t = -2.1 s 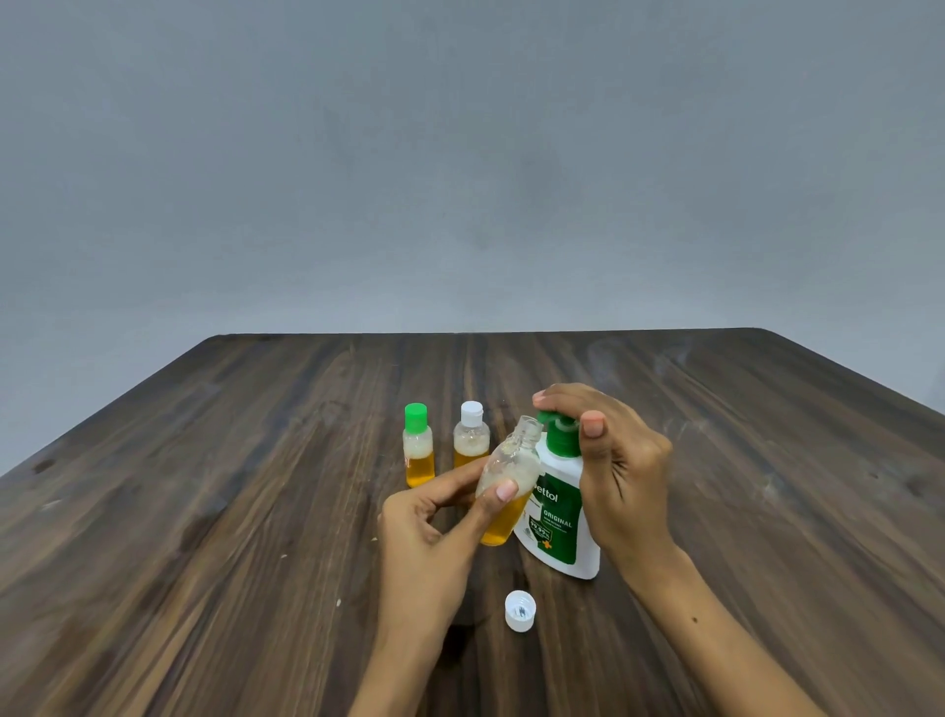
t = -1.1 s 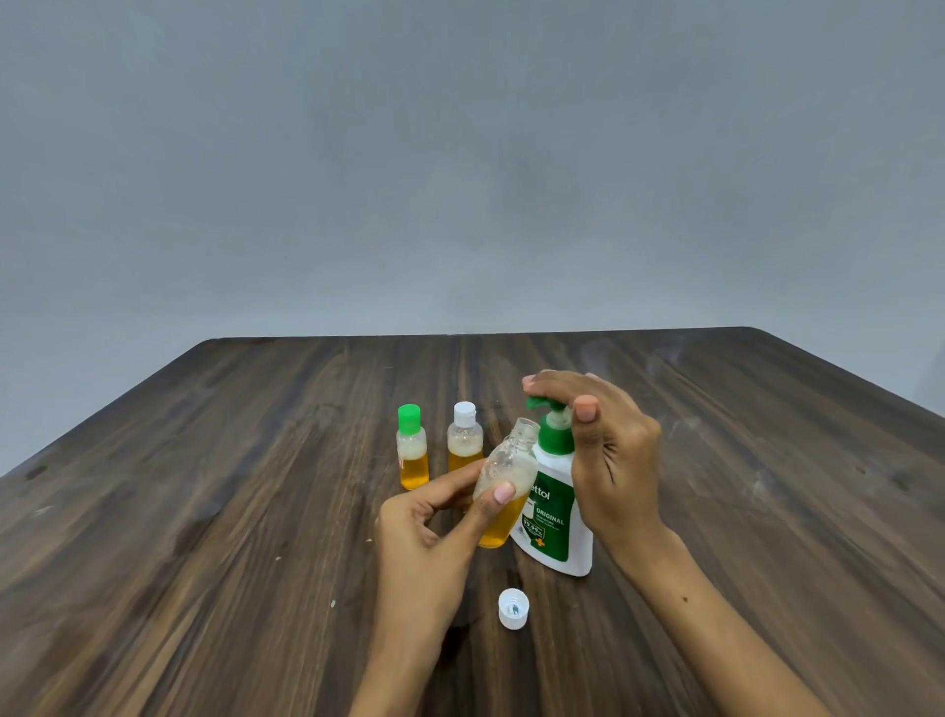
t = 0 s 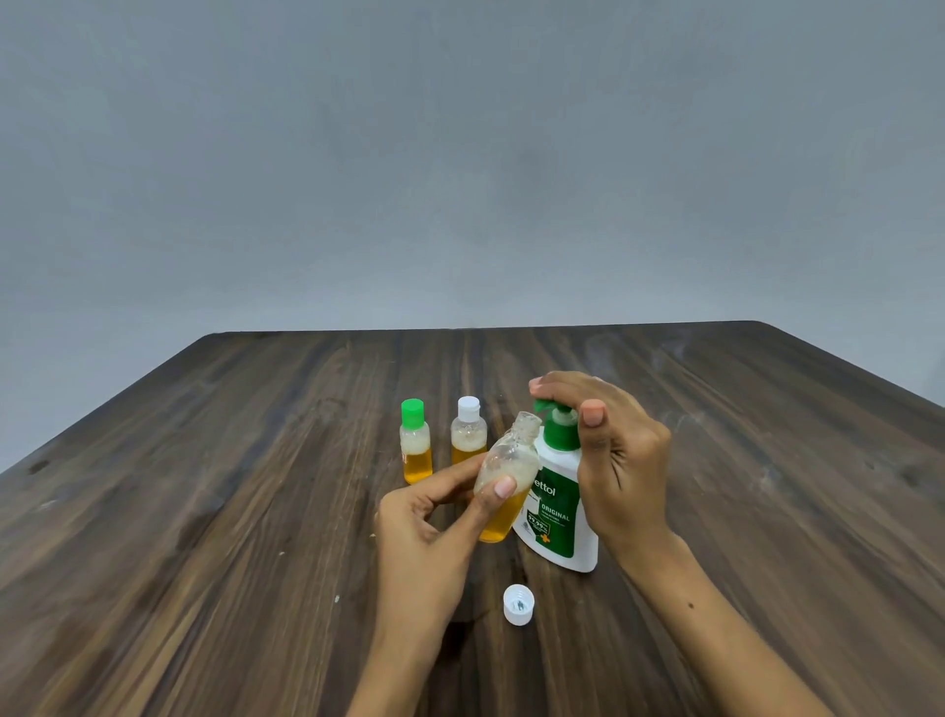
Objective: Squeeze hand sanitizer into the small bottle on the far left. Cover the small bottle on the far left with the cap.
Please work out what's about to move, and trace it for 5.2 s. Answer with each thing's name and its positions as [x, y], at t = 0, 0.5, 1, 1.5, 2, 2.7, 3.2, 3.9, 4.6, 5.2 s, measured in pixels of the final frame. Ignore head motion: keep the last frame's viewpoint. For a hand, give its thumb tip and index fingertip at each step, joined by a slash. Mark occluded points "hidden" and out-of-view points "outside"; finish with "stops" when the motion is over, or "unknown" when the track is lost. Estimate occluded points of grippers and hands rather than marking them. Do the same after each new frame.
small clear plastic bottle: [506, 479] [511, 482] [507, 483] [508, 478] [512, 476] [411, 536] [391, 577] [399, 589] stops
small white bottle cap: [518, 603] [518, 603] [518, 603] [518, 603] [518, 603] [518, 603] [490, 565] [445, 505] [397, 532] [398, 536]
left hand: [511, 479]/[507, 447] [515, 483]/[515, 452] [513, 483]/[508, 452] [514, 484]/[509, 451] [514, 485]/[504, 448] [409, 534]/[396, 486] [390, 576]/[379, 530] [397, 595]/[387, 548] [396, 599]/[387, 548] [405, 602]/[398, 550]
right hand: [606, 390]/[544, 388] [604, 380]/[541, 380] [600, 392]/[542, 393] [600, 391]/[542, 390] [593, 392]/[537, 384] [528, 525]/[511, 501] [499, 635]/[489, 626] [446, 514]/[438, 483] [401, 546]/[389, 508] [408, 550]/[400, 509]

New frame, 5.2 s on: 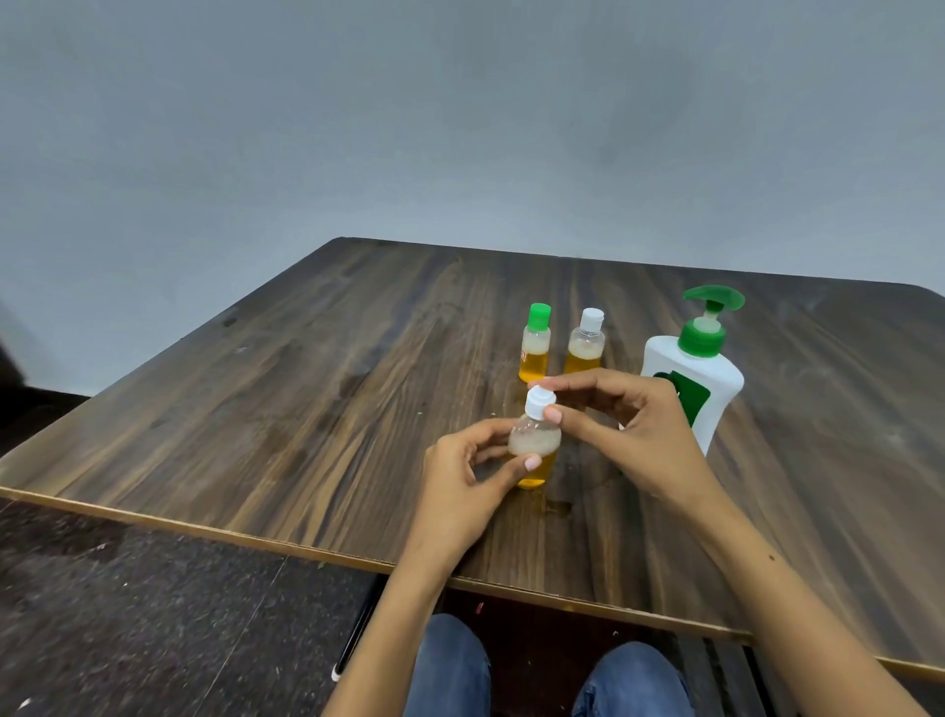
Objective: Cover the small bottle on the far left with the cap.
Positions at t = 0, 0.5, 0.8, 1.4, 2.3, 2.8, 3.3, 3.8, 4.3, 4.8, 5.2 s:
small clear plastic bottle: [534, 448] [535, 447] [536, 448] [538, 449] [539, 447] [542, 448] [496, 382] [490, 346] stops
small white bottle cap: [539, 402] [541, 404] [541, 403] [545, 404] [546, 403] [547, 406] [498, 340] [492, 309] stops
left hand: [536, 457]/[531, 418] [539, 458]/[533, 420] [538, 458]/[533, 421] [539, 458]/[535, 421] [550, 464]/[543, 423] [555, 458]/[542, 419] [519, 386]/[492, 382] [510, 350]/[479, 351] [513, 352]/[465, 343] [518, 425]/[519, 408] [511, 435]/[519, 414]
right hand: [549, 413]/[543, 381] [549, 415]/[539, 382] [544, 404]/[543, 382] [544, 409]/[537, 381] [545, 410]/[529, 380] [542, 419]/[536, 387] [577, 388]/[571, 363] [572, 402]/[562, 381] [576, 406]/[566, 381] [668, 435]/[735, 389] [667, 400]/[684, 363]

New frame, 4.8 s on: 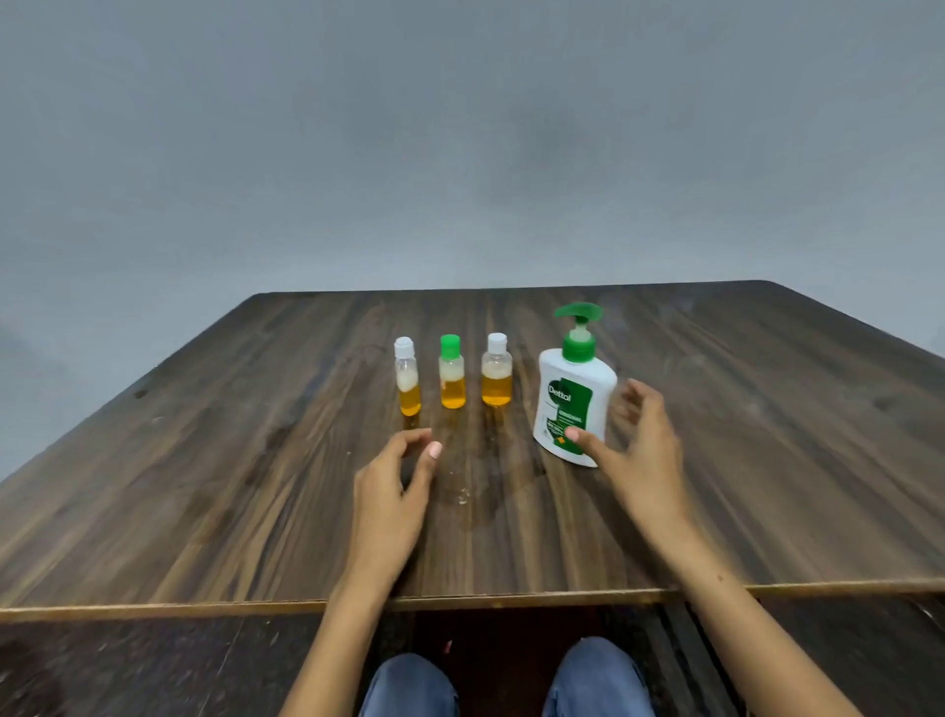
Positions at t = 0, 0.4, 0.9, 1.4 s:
white and green Dettol pump bottle: [573, 399] [572, 380] [561, 352] [566, 353]
right hand: [567, 435]/[616, 387] [568, 405]/[578, 371] [570, 378]/[575, 350] [573, 377]/[577, 353]

